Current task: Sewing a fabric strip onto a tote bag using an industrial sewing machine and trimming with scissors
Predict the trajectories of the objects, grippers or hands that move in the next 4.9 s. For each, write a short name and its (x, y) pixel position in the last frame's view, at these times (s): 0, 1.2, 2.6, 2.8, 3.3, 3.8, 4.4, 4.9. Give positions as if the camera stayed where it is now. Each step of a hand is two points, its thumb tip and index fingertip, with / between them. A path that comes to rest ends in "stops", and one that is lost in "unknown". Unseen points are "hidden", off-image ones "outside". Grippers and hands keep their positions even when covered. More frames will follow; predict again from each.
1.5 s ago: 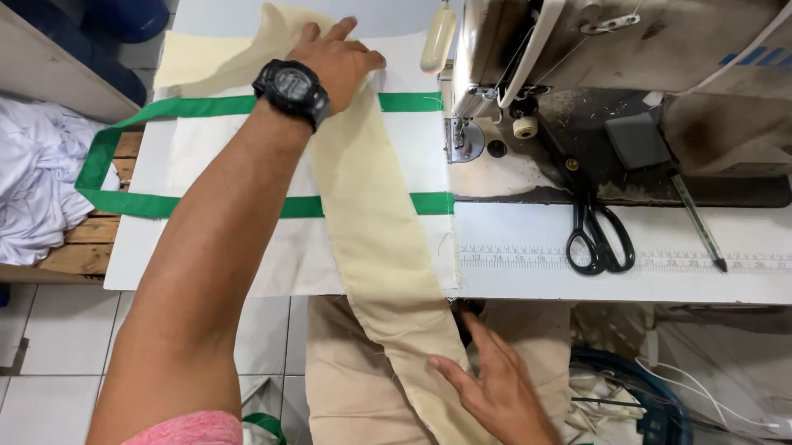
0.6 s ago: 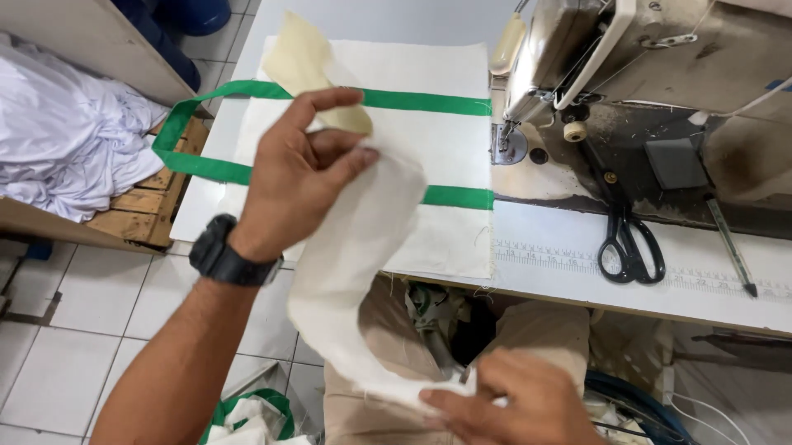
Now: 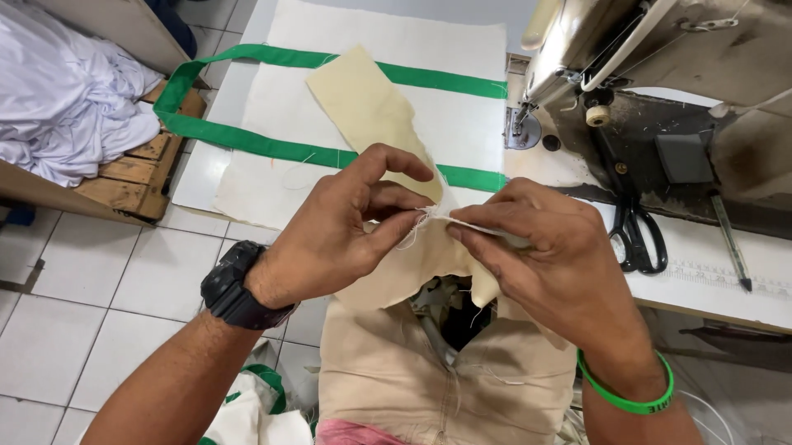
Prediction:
cream fabric strip: (421, 241) (424, 257) (356, 240) (361, 226) (419, 208) (411, 220) (426, 248) (434, 259)
black tailor scissors: (626, 198) (626, 198) (626, 198) (626, 198) (627, 196) (584, 295) (512, 271) (513, 270)
left hand: (419, 216)/(424, 181) (418, 276)/(434, 203) (259, 152)/(263, 149) (287, 135)/(284, 126) (422, 159)/(420, 157) (422, 174)/(421, 178) (451, 220)/(464, 218) (459, 229)/(473, 225)
right hand: (454, 236)/(452, 215) (438, 274)/(444, 249) (431, 259)/(450, 257) (420, 269)/(436, 270) (615, 252)/(637, 222) (573, 351)/(595, 296) (497, 346)/(543, 277) (495, 347)/(543, 276)

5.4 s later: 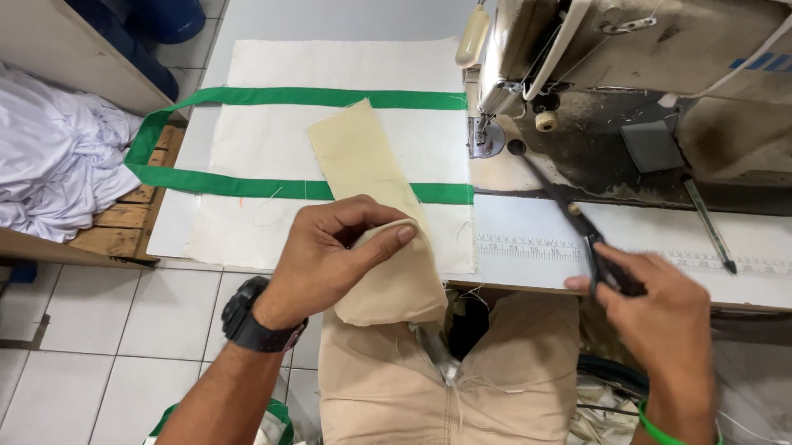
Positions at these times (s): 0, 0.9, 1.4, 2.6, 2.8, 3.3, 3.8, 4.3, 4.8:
cream fabric strip: (390, 266) (418, 285) (444, 291) (335, 238) (307, 149) (415, 160) (428, 162) (428, 164) (431, 178)
black tailor scissors: (584, 227) (614, 196) stops
left hand: (408, 234)/(411, 228) (411, 216)/(392, 222) (438, 223)/(417, 221) (222, 169)/(188, 166) (238, 5)/(202, 23) (433, 68)/(424, 31) (438, 55)/(426, 62) (454, 68)/(427, 67) unknown
right hand: (574, 287)/(598, 243) (490, 295)/(490, 282) (503, 312)/(498, 304) (555, 323)/(545, 308) (444, 362)/(436, 355) (437, 290)/(440, 259) (460, 276)/(462, 248) (464, 277)/(466, 248) (452, 311)/(478, 307)

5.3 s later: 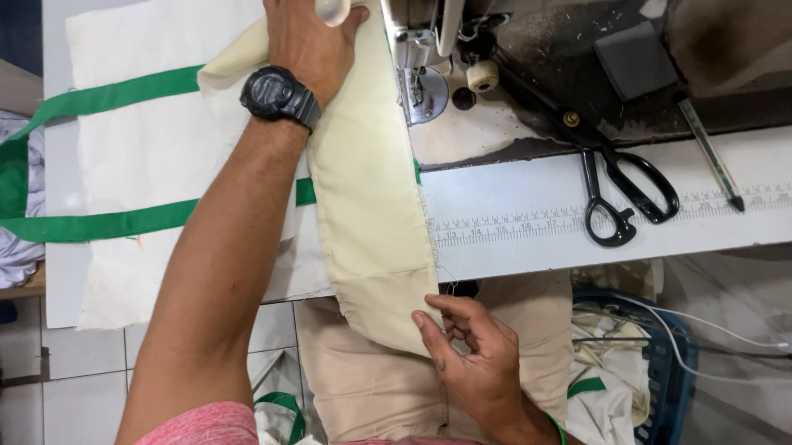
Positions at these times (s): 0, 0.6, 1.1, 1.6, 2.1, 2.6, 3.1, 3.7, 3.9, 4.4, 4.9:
cream fabric strip: (365, 161) (352, 159) (230, 218) (325, 150) (322, 157) (314, 144) (322, 141) (324, 113) (330, 112) (321, 85) (319, 88)
left hand: (364, 10)/outside outside unknown
right hand: (418, 322)/(430, 302) (437, 314)/(440, 290) (385, 372)/(374, 354) (387, 324)/(386, 293) (390, 293)/(394, 278) (387, 288)/(394, 271) (393, 286)/(396, 276) stops

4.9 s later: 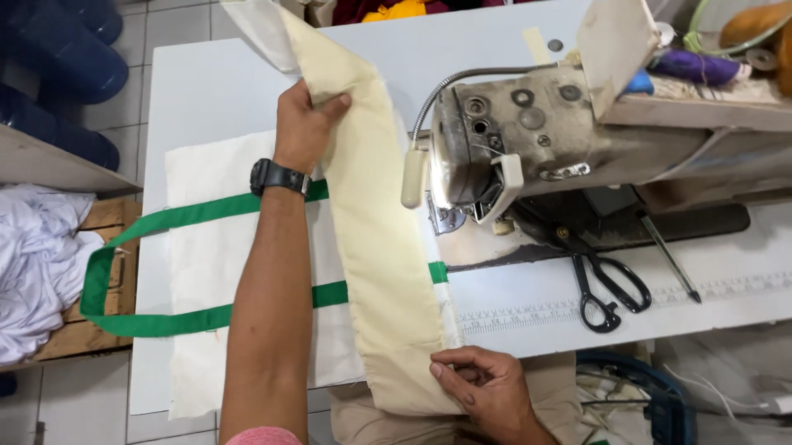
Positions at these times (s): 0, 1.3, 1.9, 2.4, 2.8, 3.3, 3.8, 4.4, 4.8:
cream fabric strip: (374, 216) (395, 230) stops
left hand: (353, 101)/(346, 87) (383, 171)/(380, 113) (379, 167)/(380, 116) (381, 168)/(379, 114) (382, 168)/(378, 114) (381, 164)/(382, 115) (383, 159)/(380, 106) stops
right hand: (433, 370)/(432, 365) (445, 385)/(442, 380) (451, 389)/(461, 389) stops

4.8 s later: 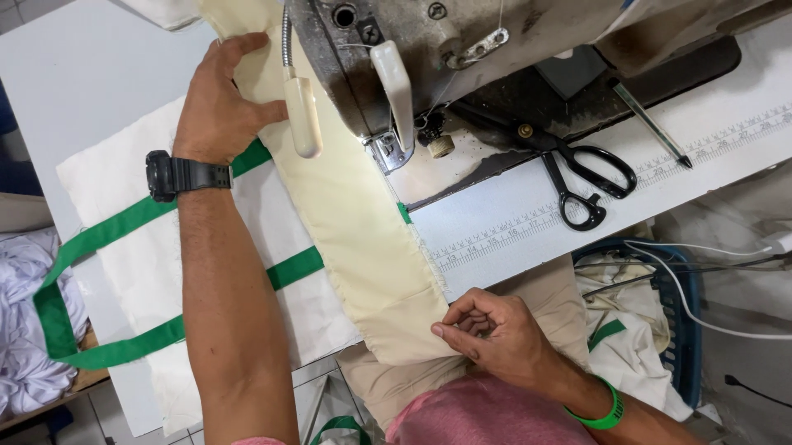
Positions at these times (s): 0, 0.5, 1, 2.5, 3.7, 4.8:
left hand: (289, 105)/(264, 38) (296, 113)/(263, 47) (284, 95)/(253, 48) (278, 80)/(246, 44) (281, 68)/(261, 45) (317, 131)/(277, 61)
right hand: (436, 332)/(448, 330) (437, 338)/(448, 334) (438, 340)/(446, 335) (445, 345)/(456, 339) (447, 353)/(456, 346) (447, 337)/(461, 328)

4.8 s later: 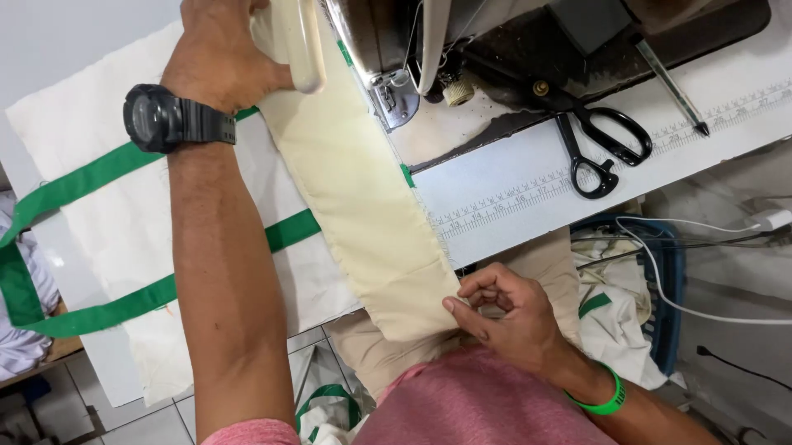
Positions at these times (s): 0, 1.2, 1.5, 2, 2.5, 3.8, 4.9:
cream fabric strip: (337, 155) (333, 158) (333, 157) (359, 170) (358, 166) (383, 159) (387, 163)
left hand: (311, 83)/outside (322, 78)/(310, 41) (316, 75)/(314, 46) (347, 140)/(333, 141) (419, 289)/(423, 283) (458, 276)/(454, 271) (471, 296)/(463, 279)
right hand: (449, 309)/(464, 300) (444, 305)/(456, 298) (445, 306)/(457, 301) (448, 322)/(457, 312) (438, 380)/(430, 293) (482, 409)/(449, 322) (512, 385)/(476, 332)

